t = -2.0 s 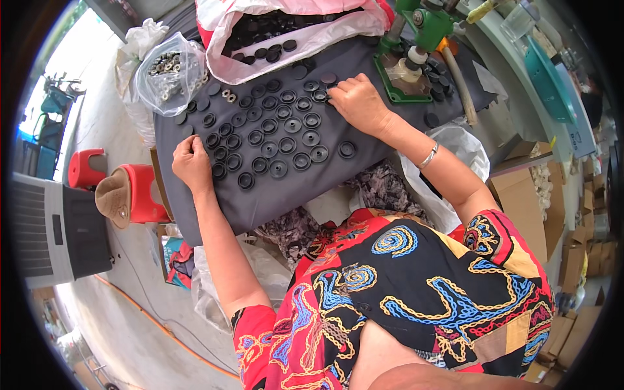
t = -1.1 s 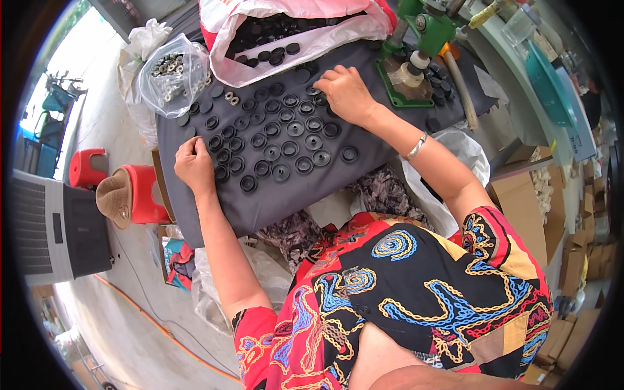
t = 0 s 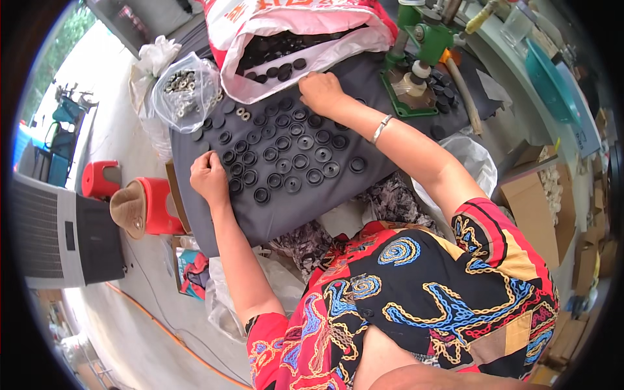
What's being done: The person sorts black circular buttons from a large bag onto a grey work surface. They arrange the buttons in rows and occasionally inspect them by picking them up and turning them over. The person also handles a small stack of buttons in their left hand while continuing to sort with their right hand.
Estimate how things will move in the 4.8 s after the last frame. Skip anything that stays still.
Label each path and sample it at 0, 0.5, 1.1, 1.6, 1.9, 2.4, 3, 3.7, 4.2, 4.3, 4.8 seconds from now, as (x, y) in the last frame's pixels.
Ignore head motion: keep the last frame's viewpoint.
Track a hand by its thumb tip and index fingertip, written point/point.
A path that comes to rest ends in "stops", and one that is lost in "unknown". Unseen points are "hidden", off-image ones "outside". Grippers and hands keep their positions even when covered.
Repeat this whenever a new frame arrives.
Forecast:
right hand: (306, 95)/(308, 89) (306, 92)/(305, 81) (324, 92)/(322, 89) (317, 84)/(321, 82) (330, 83)/(333, 79) (332, 95)/(338, 90) (348, 92)/(346, 89) (361, 117)/(356, 116) (368, 133)/(366, 128) (357, 118)/(356, 114) (292, 60)/(286, 58)

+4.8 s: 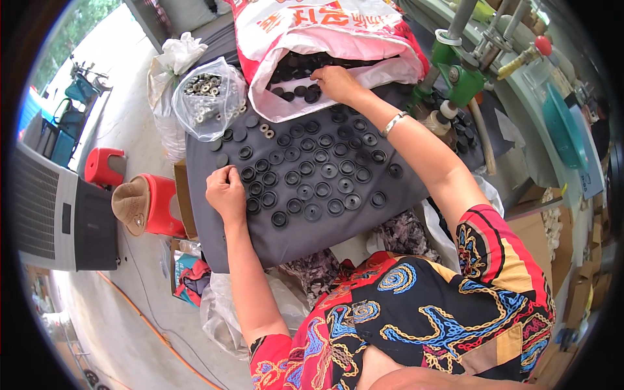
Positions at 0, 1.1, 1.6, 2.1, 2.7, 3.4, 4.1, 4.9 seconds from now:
few black buttons: hidden hidden hidden (341, 113) (330, 136) (314, 169) (309, 197) hidden
black round button: (280, 219) (280, 219) (280, 219) (280, 219) (280, 219) (280, 219) (263, 224) (267, 224)
left hand: (231, 169)/(232, 168) (232, 171)/(233, 170) (229, 165)/(229, 163) (224, 165)/(224, 163) (226, 163)/(226, 161) (225, 168)/(223, 163) (263, 229)/(260, 222) (280, 230)/(276, 225)
right hand: (319, 82)/(312, 79) (303, 71)/(300, 59) (310, 58)/(315, 51) (338, 117)/(337, 107) (294, 194)/(285, 190) (307, 151)/(291, 152) (307, 206)/(291, 193) (318, 200)/(305, 196)

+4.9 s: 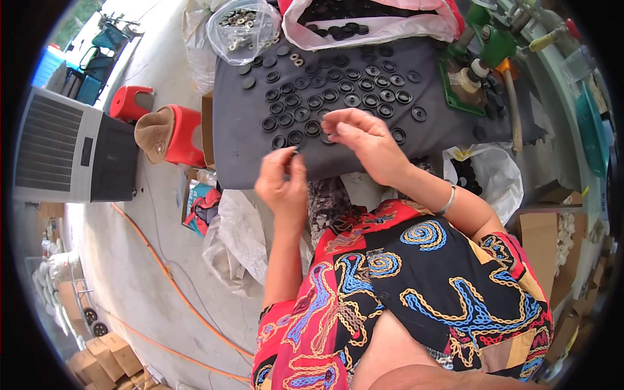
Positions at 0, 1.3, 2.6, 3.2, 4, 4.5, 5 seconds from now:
handful of black buttons: hidden hidden hidden hidden hidden (326, 55) (255, 114)
left hand: (294, 154)/(291, 147) (267, 140)/(259, 124) (332, 21)/(336, 14) (341, 5)/outside outside (316, 35)/(318, 32) (233, 100)/(235, 94)
right hand: (338, 125)/(325, 120) (441, 96)/(438, 98) (428, 115)/(431, 110) (419, 115)/(425, 113) (421, 116)/(424, 114) (417, 99)/(418, 94) (292, 127)/(290, 120)

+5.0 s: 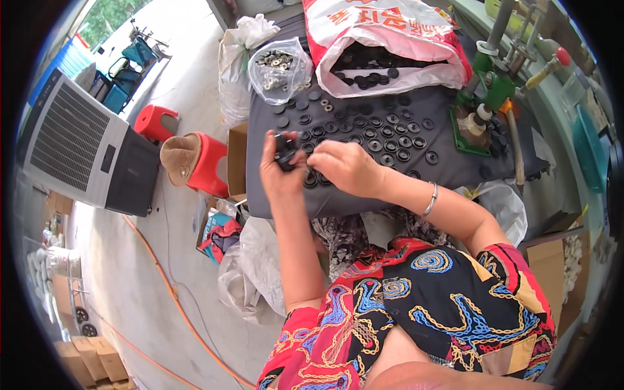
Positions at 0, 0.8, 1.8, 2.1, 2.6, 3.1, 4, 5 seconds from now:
handful of black buttons: (286, 152) (262, 195) (270, 210) (271, 206) (276, 204) (288, 214) (302, 206) (292, 208)
left hand: (266, 137)/(269, 132) (244, 188)/(244, 177) (252, 202)/(254, 189) (255, 197)/(257, 185) (259, 194)/(262, 185) (270, 195)/(275, 189) (296, 195)/(293, 188) (276, 192)/(283, 182)
right hand: (319, 168)/(318, 161) (273, 170)/(279, 182) (295, 111)/(289, 111) (286, 123)/(277, 117) (268, 170)/(268, 167) (288, 208)/(275, 193) (287, 176)/(291, 175) (288, 194)/(278, 184)

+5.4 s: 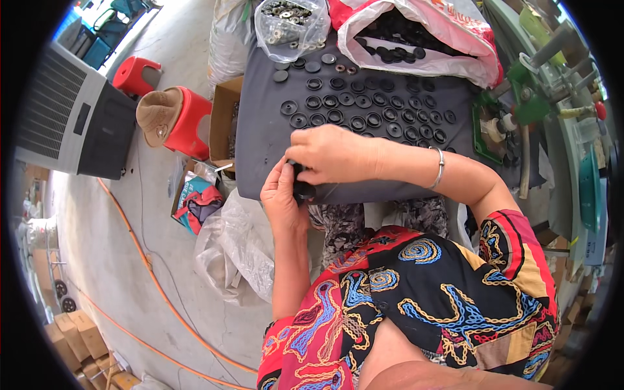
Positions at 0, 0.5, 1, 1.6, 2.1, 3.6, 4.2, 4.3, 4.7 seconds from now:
handful of black buttons: (301, 184) (291, 186) (301, 195) (281, 195) (290, 196) (282, 205) (281, 193) (284, 201) (281, 195)
left hand: (282, 163)/(288, 154) (275, 169)/(277, 151) (276, 171)/(293, 164) (257, 182)/(272, 165) (266, 179)/(280, 168) (261, 190)/(273, 179) (252, 180)/(270, 162) stops
right hand: (304, 172)/(299, 155) (297, 94)/(300, 87) (292, 177)/(289, 171) (279, 125)/(279, 119) (290, 183)/(283, 176) (275, 103)/(277, 100) (287, 170)/(276, 164) (296, 193)/(285, 185) (271, 95)/(268, 89)

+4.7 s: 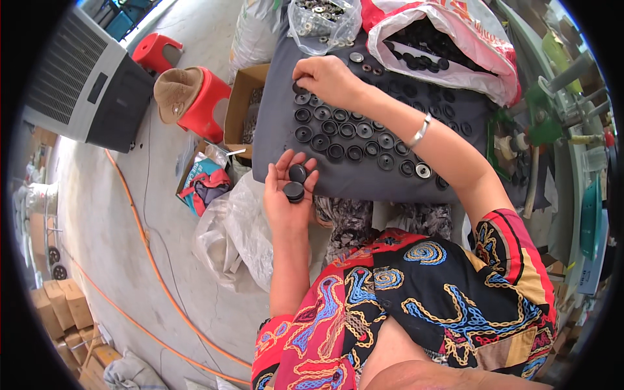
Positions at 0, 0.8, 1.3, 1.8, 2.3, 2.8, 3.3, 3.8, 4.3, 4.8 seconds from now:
handful of black buttons: (295, 183) (297, 185) (297, 189) (295, 195) (294, 192) (299, 199) hidden hidden hidden hidden
black round button: hidden hidden hidden hidden hidden hidden (297, 198) (296, 197) (299, 169) (308, 157)
left hand: (270, 165)/(291, 153) (272, 167)/(291, 155) (269, 166)/(290, 154) (268, 169)/(290, 155) (261, 168)/(287, 149) (262, 172)/(295, 152) (257, 174)/(289, 156) (257, 174)/(287, 152) (247, 182)/(270, 160) (260, 150)/(263, 138)
right hand: (298, 85)/(296, 79) (312, 99)/(301, 100) (308, 178)/(298, 173) (283, 107)/(279, 105) (302, 191)/(289, 178) (301, 198)/(290, 191) (280, 118)/(279, 118) (309, 200)/(293, 185) (308, 184)/(309, 174) (352, 154)/(354, 147)

